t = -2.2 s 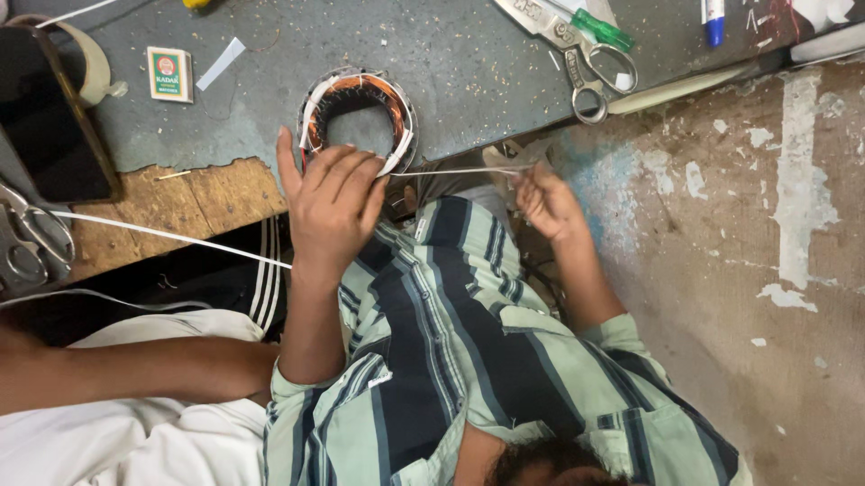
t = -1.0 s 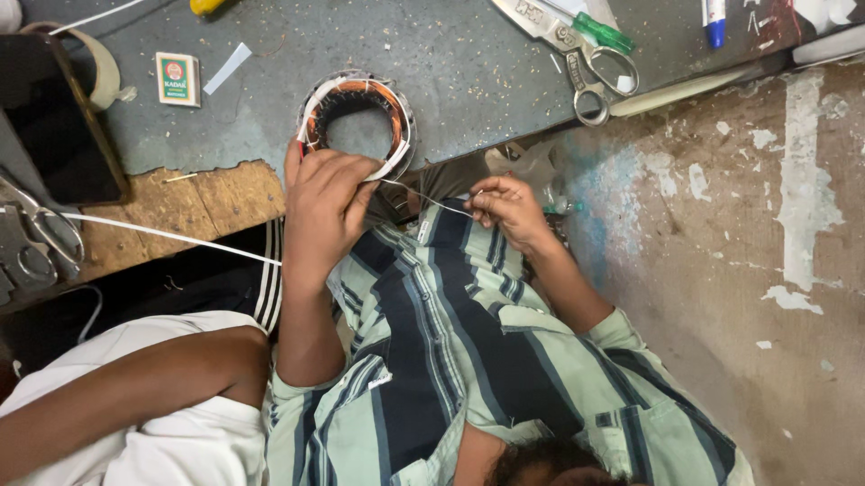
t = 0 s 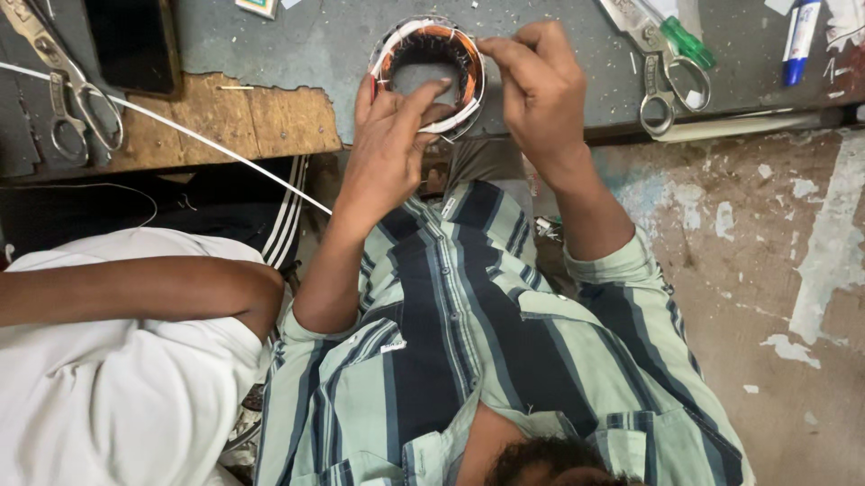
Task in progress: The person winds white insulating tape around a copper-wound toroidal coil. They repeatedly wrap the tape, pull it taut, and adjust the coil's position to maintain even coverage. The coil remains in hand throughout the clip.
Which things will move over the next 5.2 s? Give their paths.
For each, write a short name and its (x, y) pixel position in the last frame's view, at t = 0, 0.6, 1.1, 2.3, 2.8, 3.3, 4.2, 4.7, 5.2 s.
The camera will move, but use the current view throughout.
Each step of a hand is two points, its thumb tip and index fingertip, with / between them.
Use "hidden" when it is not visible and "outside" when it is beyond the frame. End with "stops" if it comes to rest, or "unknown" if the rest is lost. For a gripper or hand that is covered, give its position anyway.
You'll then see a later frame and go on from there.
thin white binding tape: (466, 124) (461, 139) (462, 125) (452, 164) (463, 147) (458, 151) (458, 160) (498, 164) (525, 169)
left hand: (423, 130)/(440, 78) (419, 138)/(438, 81) (424, 138)/(441, 83) (417, 138)/(438, 120) (435, 146)/(436, 136) (440, 148)/(439, 137) (453, 148)/(438, 142) (446, 149)/(439, 135) (440, 135)/(457, 114)
right hand: (499, 55)/(487, 42) (473, 90)/(463, 63) (477, 141)/(453, 137) (461, 205)/(463, 199) (512, 182)/(487, 191) (494, 177)/(479, 187) (481, 168)/(473, 185) (554, 175)/(550, 182) (645, 152)/(648, 146)

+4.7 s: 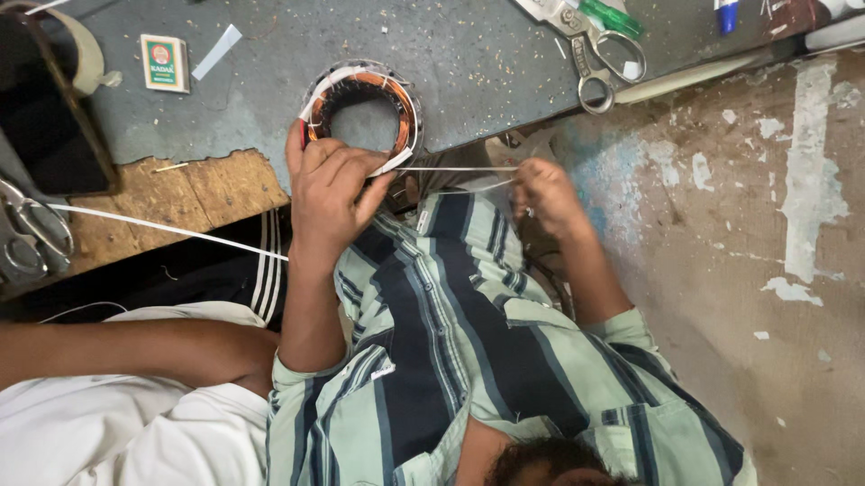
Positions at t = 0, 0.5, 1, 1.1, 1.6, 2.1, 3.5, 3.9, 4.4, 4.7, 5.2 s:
thin white binding tape: (459, 169) (492, 165) (440, 178) (438, 172) (443, 180) (443, 170) (401, 163) (413, 191) (414, 161) (423, 181) (414, 155)
left hand: (392, 173)/(381, 161) (381, 162)/(390, 140) (386, 164)/(379, 122) (387, 164)/(379, 124) (382, 161)/(371, 125) (381, 162)/(370, 111) (375, 160)/(362, 102) (381, 165)/(350, 105) (382, 161)/(386, 144) (386, 163)/(395, 143) (402, 159)/(391, 159)
right hand: (518, 168)/(514, 176) (606, 126)/(607, 119) (477, 211)/(469, 197) (486, 199)/(476, 190) (487, 187)/(480, 176) (488, 167)/(482, 152) (423, 182)/(401, 178) (471, 266)/(476, 260) (429, 181)/(438, 162) (434, 204)/(434, 204) (469, 151)/(458, 164)

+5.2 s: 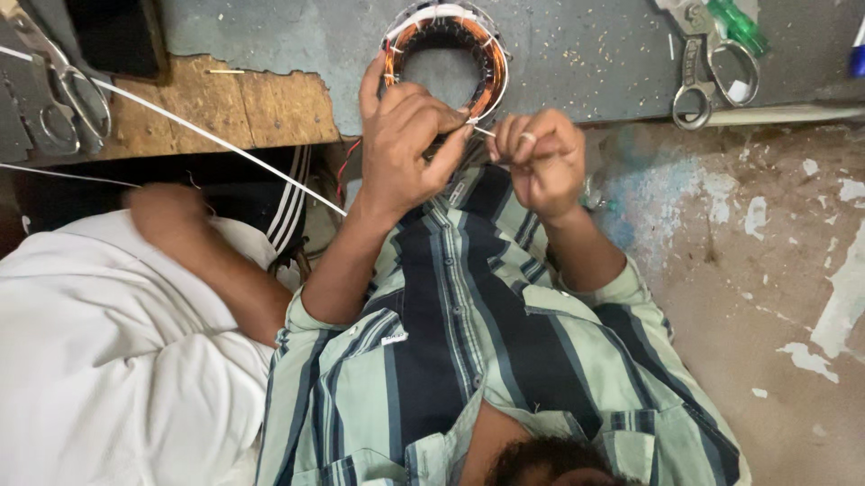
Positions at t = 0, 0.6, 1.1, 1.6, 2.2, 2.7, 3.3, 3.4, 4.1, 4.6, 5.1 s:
thin white binding tape: (484, 131) (487, 137) (474, 157) (585, 144) (554, 145) (513, 145) (520, 153) (518, 150) (513, 150) (490, 133) (448, 126)
left hand: (467, 131)/(456, 129) (473, 132)/(449, 133) (438, 135)/(433, 116) (434, 130)/(448, 101) (420, 131)/(462, 108) (415, 127)/(463, 106) (414, 127)/(462, 106) (418, 127)/(454, 90) (426, 127)/(448, 96) (413, 118)/(448, 99) (420, 120)/(434, 76)
right hand: (546, 141)/(526, 152) (509, 142)/(502, 156) (517, 188)/(516, 186) (791, 154)/(802, 143) (719, 139)/(733, 126) (613, 148)/(617, 135) (620, 140)/(627, 124) (620, 141)/(626, 126) (619, 135)/(626, 121) (540, 103)/(536, 90) (489, 56)/(481, 33)

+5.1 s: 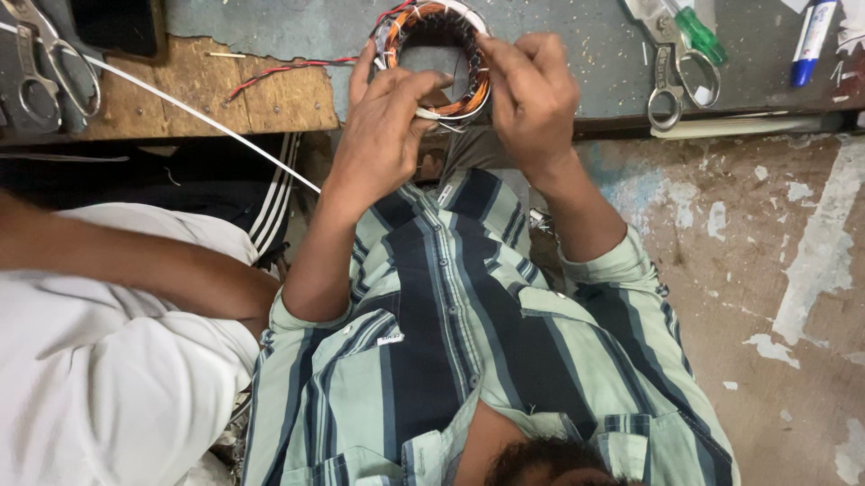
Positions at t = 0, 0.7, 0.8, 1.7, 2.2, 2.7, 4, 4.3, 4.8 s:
thin white binding tape: (453, 127) (467, 112) (468, 129) (483, 153) (472, 127) (487, 147) (476, 144) (473, 138) (499, 147)
left hand: (423, 120)/(441, 76) (433, 121)/(459, 86) (435, 120)/(454, 90) (438, 122)/(463, 110) (460, 128)/(449, 115) (466, 123)/(441, 121) (462, 131)/(447, 131) (459, 138)/(449, 117) (442, 129)/(446, 113)
right hand: (495, 59)/(489, 36) (474, 141)/(471, 135) (509, 196)/(515, 194) (504, 181)/(505, 189) (530, 155)/(517, 158) (512, 157)/(497, 165) (533, 151)/(507, 166) (530, 134)/(512, 145) (567, 162)/(565, 163)

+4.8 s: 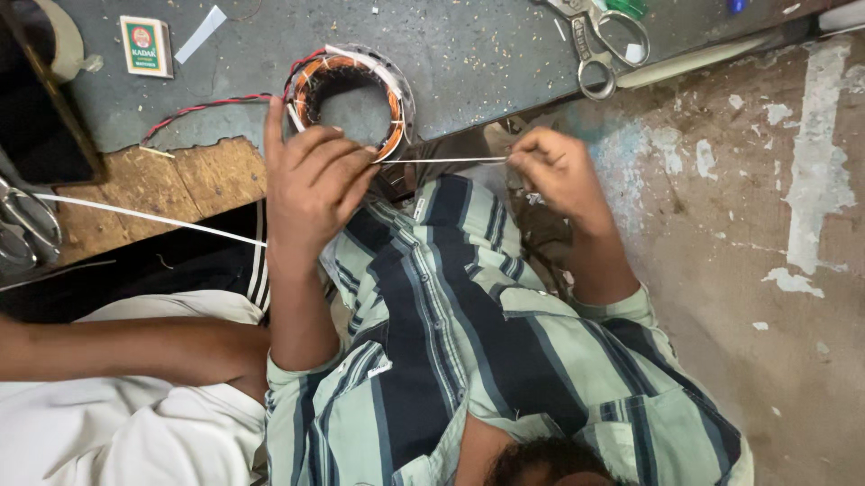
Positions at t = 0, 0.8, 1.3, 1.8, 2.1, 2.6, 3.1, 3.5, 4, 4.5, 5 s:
thin white binding tape: (446, 161) (459, 149) (428, 167) (417, 152) (412, 151) (391, 148) (397, 142) (432, 196) (399, 166) (417, 109) (409, 126)
left hand: (373, 167)/(370, 153) (376, 158)/(387, 136) (357, 153)/(366, 113) (367, 151)/(366, 101) (367, 152)/(365, 99) (363, 157)/(368, 92) (365, 161)/(372, 100) (370, 156)/(377, 144) stops
right hand: (515, 157)/(514, 160) (557, 109)/(555, 103) (464, 115)/(456, 103) (433, 73)/(419, 69) (419, 94)/(398, 92) (417, 159)/(408, 158) (407, 157)/(399, 156) (476, 197)/(466, 207) (416, 132)/(421, 106) (460, 46)/(463, 47) (436, 101)/(452, 98)

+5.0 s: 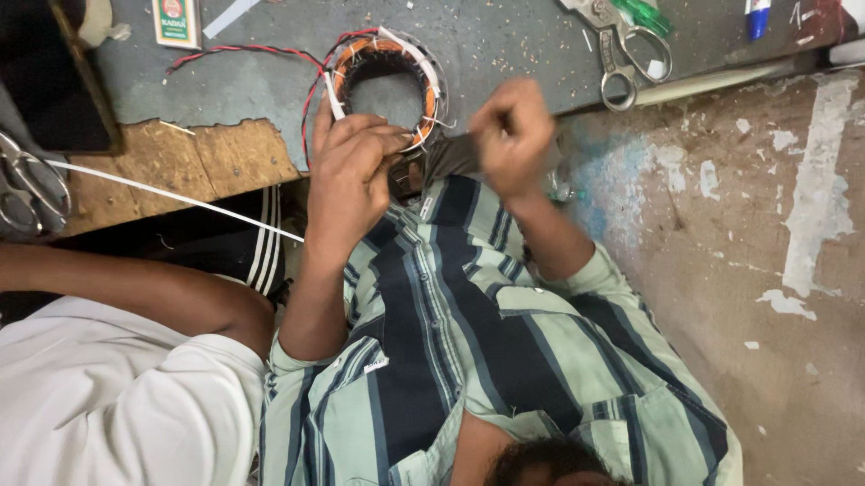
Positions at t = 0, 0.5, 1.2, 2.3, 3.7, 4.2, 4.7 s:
thin white binding tape: (435, 124) (418, 178) (401, 172) (429, 171) (442, 119) (422, 135) (431, 126)
left hand: (390, 150)/(402, 142) (392, 150)/(408, 140) (390, 183)/(376, 152) (396, 162)/(387, 143) (400, 147)/(379, 108) (399, 144)/(373, 83) (400, 141)/(374, 79)
right hand: (463, 101)/(479, 99) (419, 215)/(412, 216) (438, 211)/(438, 220) (456, 203)/(463, 203) (438, 63)/(416, 69) (429, 119)/(409, 102) (421, 155)/(419, 147)

